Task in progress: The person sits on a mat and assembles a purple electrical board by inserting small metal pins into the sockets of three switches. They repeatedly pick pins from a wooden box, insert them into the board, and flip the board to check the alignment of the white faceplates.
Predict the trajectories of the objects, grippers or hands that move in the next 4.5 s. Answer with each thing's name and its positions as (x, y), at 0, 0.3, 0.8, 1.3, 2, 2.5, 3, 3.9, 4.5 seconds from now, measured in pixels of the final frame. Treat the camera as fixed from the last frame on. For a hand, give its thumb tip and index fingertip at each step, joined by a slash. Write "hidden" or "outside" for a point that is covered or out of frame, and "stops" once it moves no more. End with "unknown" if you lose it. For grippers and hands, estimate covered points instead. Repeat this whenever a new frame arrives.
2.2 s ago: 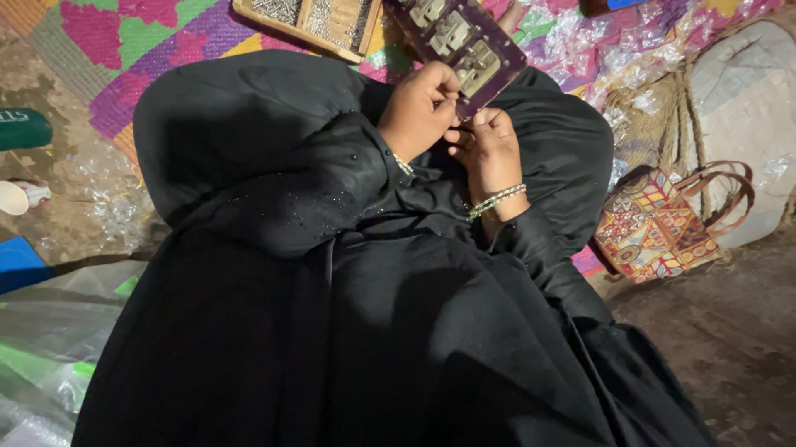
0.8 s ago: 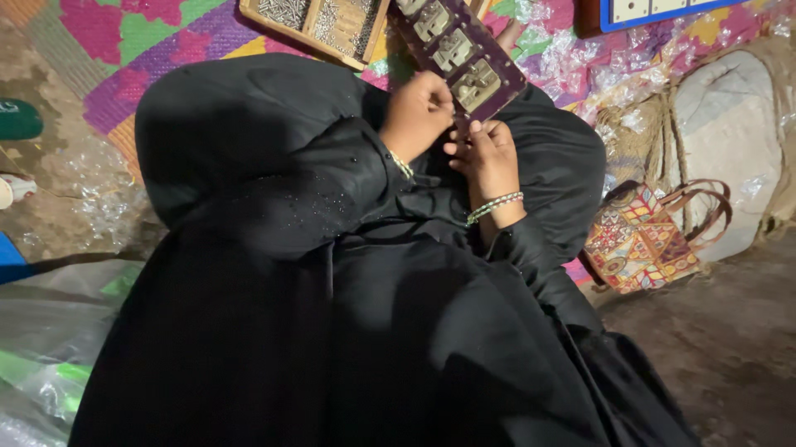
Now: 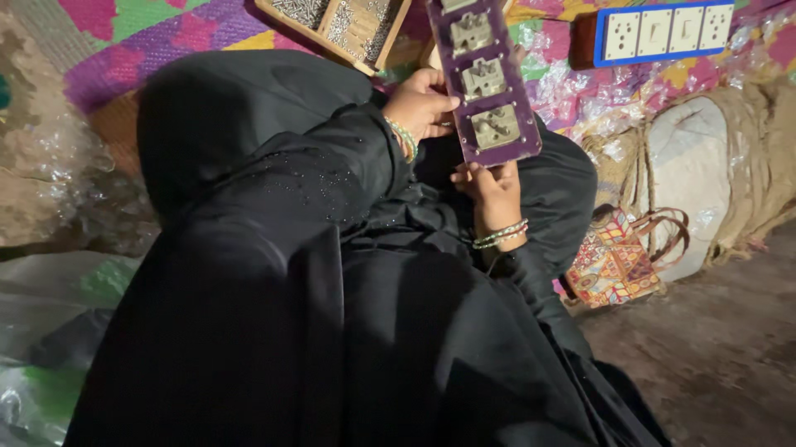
purple electrical switch board: (476, 57) (496, 35) (505, 54) (517, 95) (510, 121) (510, 125) (492, 123) (452, 123) (451, 125)
left hand: (454, 100)/(451, 86) (461, 90)/(462, 59) (452, 101)/(464, 63) (459, 130)/(474, 103) (389, 9)/(386, 2) outside outside (499, 52)/(498, 45) (473, 66)/(470, 66)
right hand: (474, 164)/(480, 153) (466, 168)/(465, 160) (523, 131)/(497, 117) (583, 103)/(530, 61) (567, 96)/(506, 79) (559, 98)/(512, 82) (520, 97)/(483, 92) (425, 131)/(486, 77) (425, 134)/(498, 85)

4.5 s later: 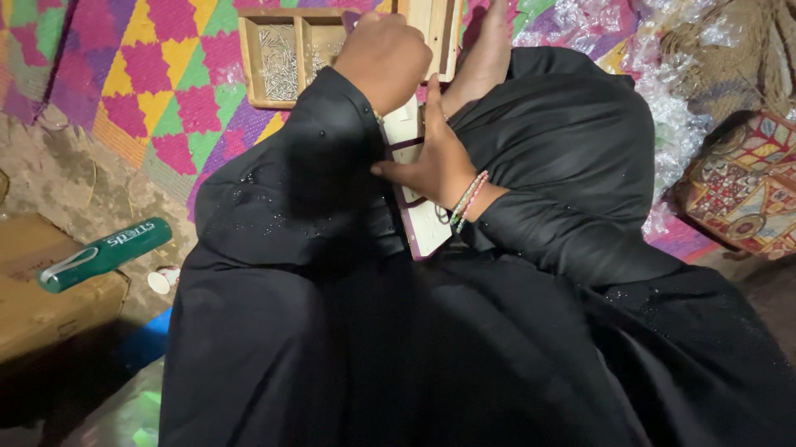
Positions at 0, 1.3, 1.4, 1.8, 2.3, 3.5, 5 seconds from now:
purple electrical switch board: (405, 147) (429, 129) (433, 127) (424, 136) (402, 132) (405, 125) (404, 125)
left hand: (417, 67)/(417, 67) (310, 62)/(309, 58) (318, 59)/(318, 56) (323, 37)/(325, 36) (336, 37)/(333, 40) (362, 79)/(368, 86) (371, 84)/(365, 68)
right hand: (379, 170)/(445, 75) (425, 123)/(409, 101) (434, 112)/(406, 114) (440, 104)/(399, 109) (429, 102)/(379, 94) stops

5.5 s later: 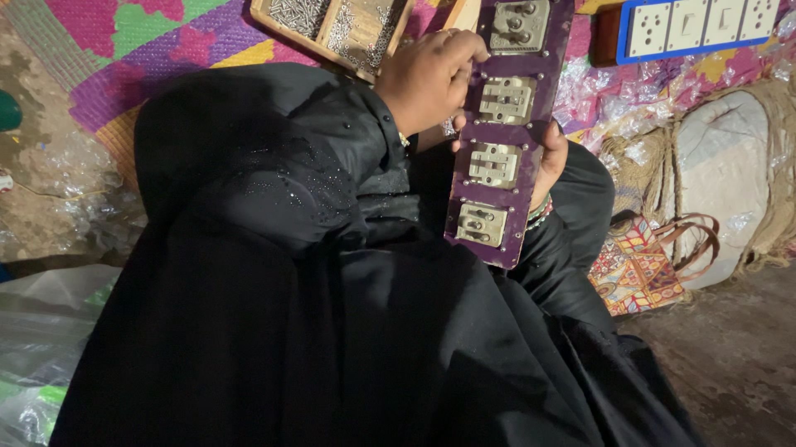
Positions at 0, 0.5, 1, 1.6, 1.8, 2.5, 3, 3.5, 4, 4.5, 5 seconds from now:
purple electrical switch board: (502, 132) (503, 132) (503, 132) (507, 129) (506, 129) (499, 124) (494, 137) (491, 133) (524, 130) (531, 127) (532, 132)
left hand: (474, 72)/(477, 54) (475, 69)/(474, 49) (479, 68)/(475, 50) (476, 57)/(475, 47) (479, 60)/(476, 48) (478, 71)/(476, 58) (501, 156)/(506, 131) (507, 152)/(512, 142) (484, 100)/(488, 79) (489, 124)/(509, 67) (495, 132)/(518, 79)
right hand: (558, 122)/(488, 96) (559, 125)/(490, 94) (562, 125)/(490, 96) (565, 123)/(496, 89) (562, 121)/(493, 90) (557, 113)/(493, 93) (531, 116)/(499, 98) (517, 113)/(485, 102) (579, 129)/(520, 96) (589, 125)/(534, 85) (580, 128)/(536, 85)

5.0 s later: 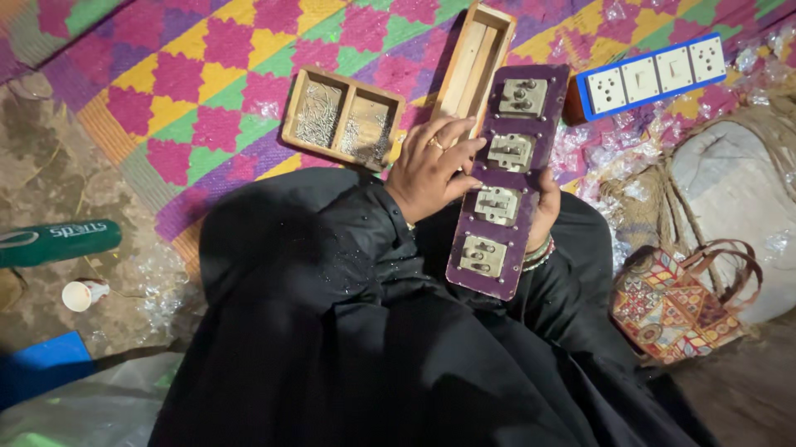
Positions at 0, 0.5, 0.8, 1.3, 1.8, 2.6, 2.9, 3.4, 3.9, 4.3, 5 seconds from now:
purple electrical switch board: (507, 179) (513, 177) (518, 178) (516, 175) (520, 175) (539, 172) (540, 172) (534, 180) (519, 193) (502, 182) (510, 170)
left hand: (474, 185)/(478, 140) (475, 180)/(476, 138) (470, 193)/(475, 147) (473, 213)/(484, 161) (461, 217)/(480, 164) (460, 232)/(486, 176) (459, 246)/(489, 184) (456, 224)/(481, 169) (465, 214)/(472, 167) (475, 219)/(481, 176) (481, 234)/(477, 188)
right hand: (549, 168)/(504, 141) (562, 168)/(503, 136) (567, 175)/(504, 147) (567, 172)/(513, 142) (574, 175)/(521, 151) (587, 176)/(531, 163) (586, 176)/(533, 164) (588, 182)/(515, 156) (570, 186)/(504, 152) (535, 173)/(488, 147) (547, 157)/(494, 131)

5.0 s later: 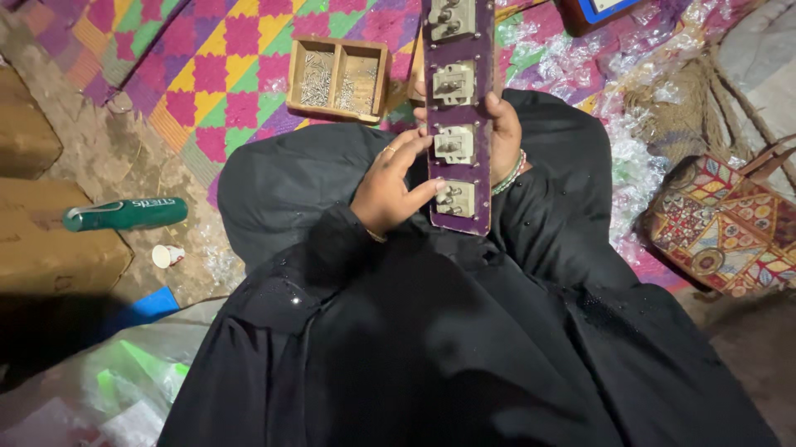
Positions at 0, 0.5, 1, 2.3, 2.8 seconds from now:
purple electrical switch board: (458, 114) (461, 120) (467, 130) (447, 44) (461, 36)
left hand: (440, 185)/(429, 139) (437, 181)/(430, 146) (437, 185)/(429, 159) (315, 92)/(304, 83) (322, 60)/(322, 56)
right hand: (490, 92)/(437, 77) (504, 95)/(433, 78) (514, 103)/(432, 90) (428, 78)/(409, 5) (447, 69)/(437, 4)

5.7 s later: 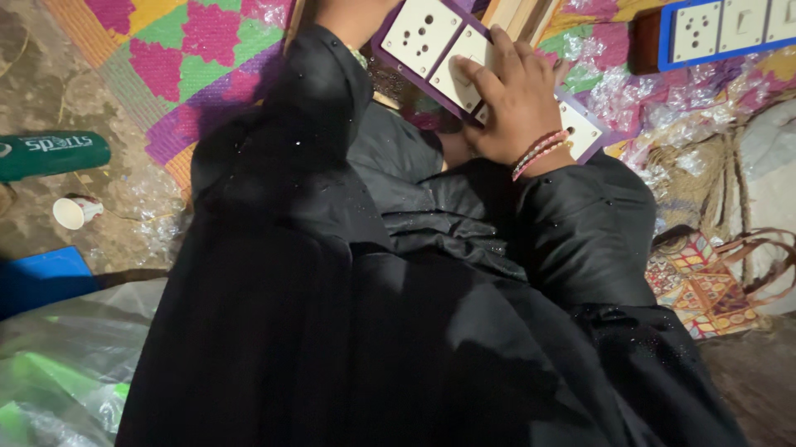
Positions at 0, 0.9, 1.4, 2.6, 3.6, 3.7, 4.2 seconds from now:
purple electrical switch board: (488, 82) (467, 63) (488, 27) (500, 143) (484, 145) stops
left hand: outside outside outside (391, 65)/(387, 61) (466, 24)/(461, 21) stops
right hand: (473, 129)/(460, 63) (419, 83)/outside (452, 18)/outside (540, 61)/(497, 57) (535, 63)/(468, 55) stops

